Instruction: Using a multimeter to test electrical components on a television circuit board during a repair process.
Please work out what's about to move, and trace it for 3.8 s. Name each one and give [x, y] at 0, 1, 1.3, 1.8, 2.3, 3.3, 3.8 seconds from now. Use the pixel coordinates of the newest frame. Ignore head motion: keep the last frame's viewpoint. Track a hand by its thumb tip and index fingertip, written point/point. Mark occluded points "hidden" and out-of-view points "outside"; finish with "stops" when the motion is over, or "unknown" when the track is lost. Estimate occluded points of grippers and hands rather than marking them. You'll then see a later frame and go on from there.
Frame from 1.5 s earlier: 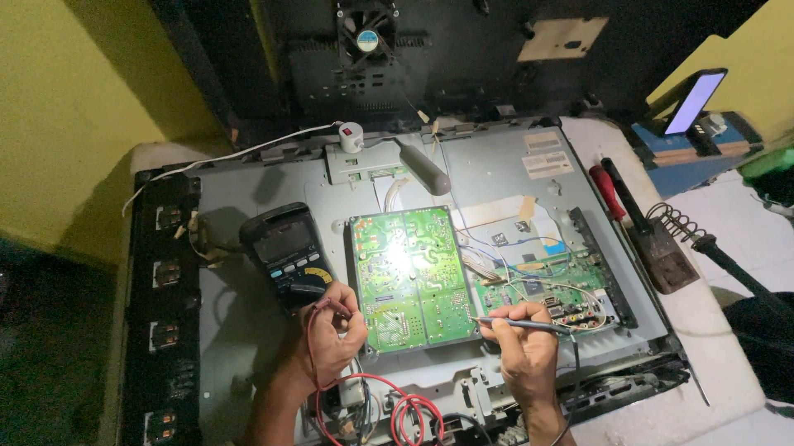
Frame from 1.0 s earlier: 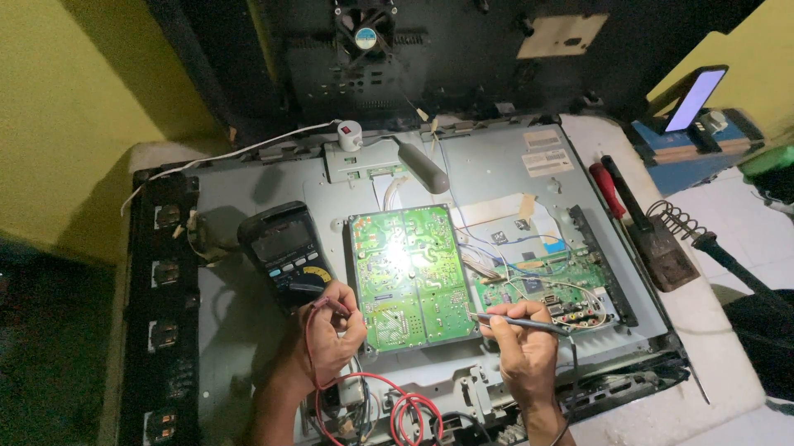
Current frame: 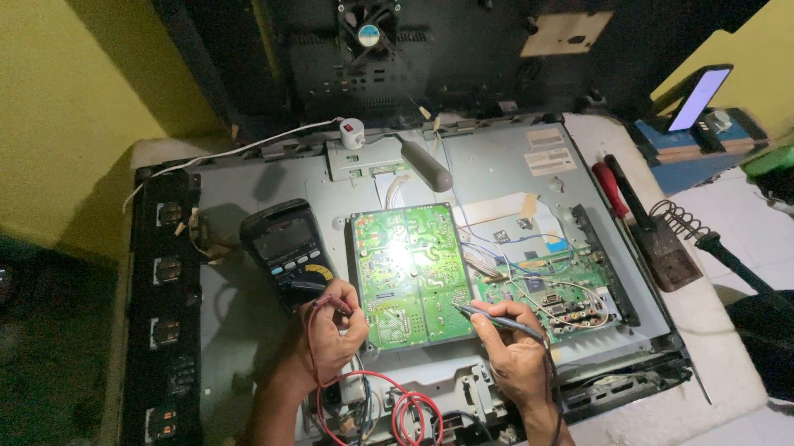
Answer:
right hand: [478, 318]/[488, 314] [489, 321]/[499, 317] [488, 321]/[498, 317] [494, 321]/[503, 319] stops

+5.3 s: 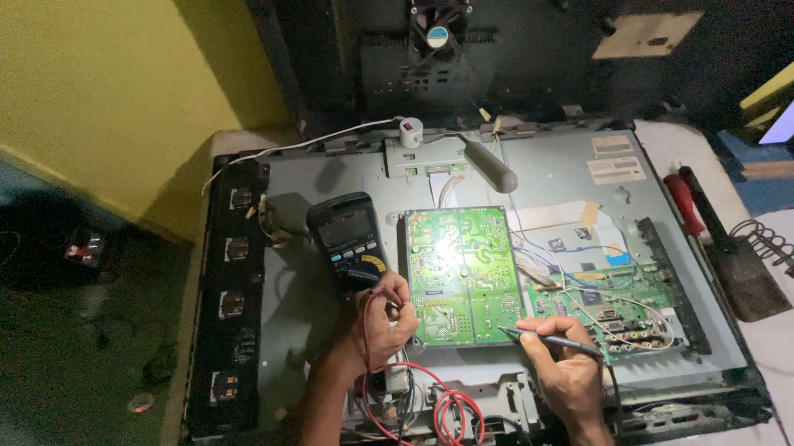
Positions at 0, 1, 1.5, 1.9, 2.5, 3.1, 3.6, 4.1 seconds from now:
black multimeter probe: [551, 339] [551, 338] [562, 342] [566, 347] [540, 353] stops
right hand: [528, 336]/[538, 333] [530, 335]/[542, 330] [542, 333]/[550, 329] [547, 343]/[556, 338] [520, 349]/[527, 345] stops

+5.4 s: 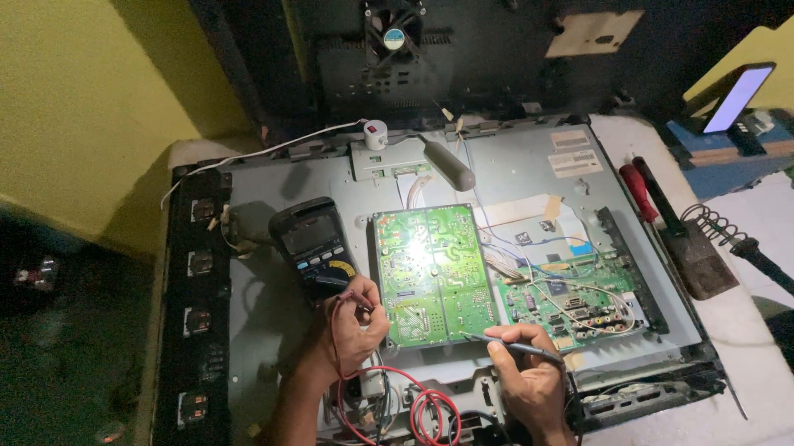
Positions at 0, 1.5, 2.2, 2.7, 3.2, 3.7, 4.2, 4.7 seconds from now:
red multimeter probe: [361, 300] [361, 300] [360, 300] [361, 299] [373, 307] [384, 317] [391, 320] [384, 328]
black multimeter probe: [512, 347] [510, 346] [512, 342] [511, 341] [519, 342] [508, 332] [474, 336] [477, 334]
left hand: [379, 309]/[377, 309] [380, 310]/[377, 310] [380, 309]/[378, 310] [379, 309]/[376, 311] [404, 313]/[397, 308] [411, 314]/[411, 307] [415, 324]/[411, 319] [403, 326]/[402, 321]
right hand: [495, 345]/[502, 341] [492, 345]/[500, 340] [494, 342]/[502, 336] [493, 340]/[501, 335] [500, 338]/[508, 333] [482, 329]/[485, 321] [452, 333]/[454, 325] [456, 330]/[458, 321]

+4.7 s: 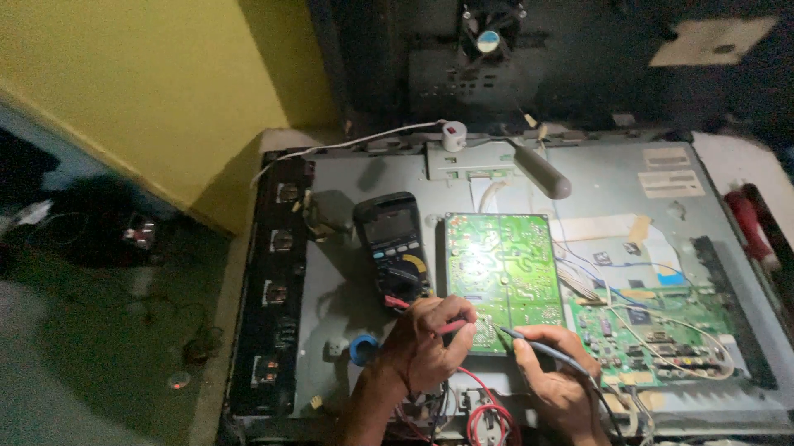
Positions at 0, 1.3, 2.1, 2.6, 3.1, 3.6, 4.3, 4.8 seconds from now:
left hand: [471, 328]/[470, 323] [474, 309]/[478, 296] [475, 329]/[482, 323] [478, 331]/[484, 323] stops

